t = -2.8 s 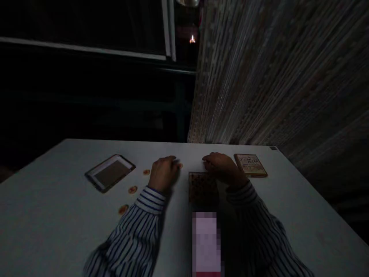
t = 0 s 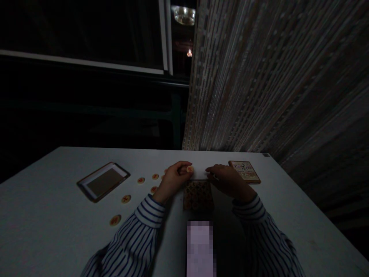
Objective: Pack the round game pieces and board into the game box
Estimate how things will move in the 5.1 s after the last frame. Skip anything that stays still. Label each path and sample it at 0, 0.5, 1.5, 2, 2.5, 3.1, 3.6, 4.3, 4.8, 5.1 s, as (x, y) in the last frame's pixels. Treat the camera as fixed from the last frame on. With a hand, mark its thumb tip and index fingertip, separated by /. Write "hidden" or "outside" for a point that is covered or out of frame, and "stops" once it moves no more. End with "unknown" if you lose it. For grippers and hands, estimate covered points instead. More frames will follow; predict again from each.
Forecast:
round wooden game piece with red character: (190, 169) (195, 172) (200, 177) hidden hidden hidden hidden hidden hidden hidden
left hand: (194, 170)/(192, 166) (200, 174)/(198, 169) (201, 179)/(201, 175) (203, 180)/(203, 179) (202, 180)/(202, 179) (192, 179)/(195, 177) (187, 181)/(189, 178) stops
right hand: (210, 177)/(206, 172) (212, 178)/(208, 172) (207, 184)/(202, 178) (205, 184)/(202, 178) (206, 184)/(202, 179) (209, 185)/(207, 182) (211, 188)/(208, 185) stops

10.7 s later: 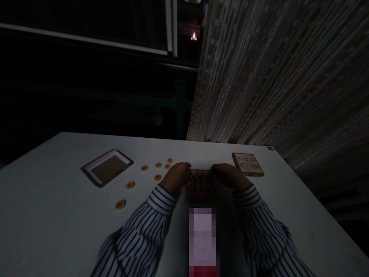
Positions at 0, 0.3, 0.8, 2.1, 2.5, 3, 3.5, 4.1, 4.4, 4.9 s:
round wooden game piece with red character: (158, 178) (158, 178) (158, 178) (158, 178) (158, 178) (159, 178) (157, 178) (159, 173) (165, 173) (179, 169)
left hand: (189, 169)/(192, 169) (191, 167)/(193, 170) (181, 158)/(184, 160) (142, 180)/(144, 173) (156, 183)/(158, 177) (159, 182)/(158, 178) (157, 179)/(159, 179) (161, 175)/(160, 172) (170, 176)/(166, 172) (185, 172)/(180, 167)
right hand: (214, 172)/(214, 174) (216, 169)/(215, 172) (212, 166)/(211, 168) (179, 175)/(178, 171) (170, 178)/(170, 178) (166, 179)/(165, 179) (167, 178)/(164, 179) (180, 171)/(175, 166) (190, 166)/(184, 161) (200, 164)/(193, 159)

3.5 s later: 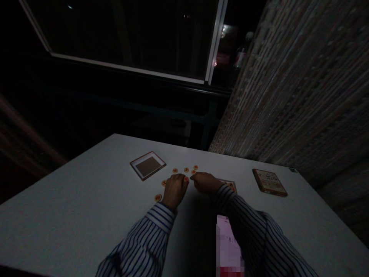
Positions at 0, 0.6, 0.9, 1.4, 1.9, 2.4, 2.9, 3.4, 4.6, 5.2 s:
round wooden game piece with red character: (186, 180) (190, 175) (197, 175) (210, 173) (223, 167) (225, 169) (225, 169) (226, 170) hidden hidden
left hand: (187, 180)/(187, 181) (194, 177)/(191, 174) (203, 178)/(198, 174) (217, 176)/(210, 172) (229, 169)/(222, 165) (227, 167)/(223, 166) (228, 168)/(226, 168) (228, 169)/(227, 170) unknown
right hand: (195, 181)/(191, 182) (209, 176)/(203, 172) (218, 173)/(212, 168) (227, 171)/(220, 166) (231, 171)/(223, 165) (231, 169)/(225, 165) (226, 174)/(223, 169) (227, 173)/(224, 168) (230, 186)/(228, 186) (229, 187)/(227, 186)

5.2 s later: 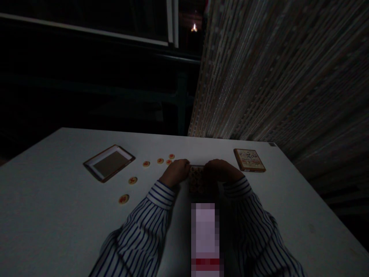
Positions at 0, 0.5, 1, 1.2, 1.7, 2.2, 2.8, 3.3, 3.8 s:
right hand: (208, 174)/(206, 173) (208, 173)/(206, 173) (208, 175)/(206, 175) (208, 175)/(206, 175) (208, 174)/(205, 173) (214, 170)/(210, 170) (209, 173)/(206, 173) stops

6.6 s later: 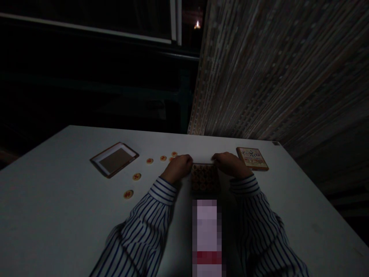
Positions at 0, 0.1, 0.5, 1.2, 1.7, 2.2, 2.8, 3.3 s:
left hand: (192, 161)/(192, 164) (192, 160)/(191, 164) (188, 155)/(187, 159) (160, 154)/(160, 157) (145, 151)/(147, 153) (144, 155)/(146, 151) (151, 162)/(151, 165) (151, 162)/(151, 166)

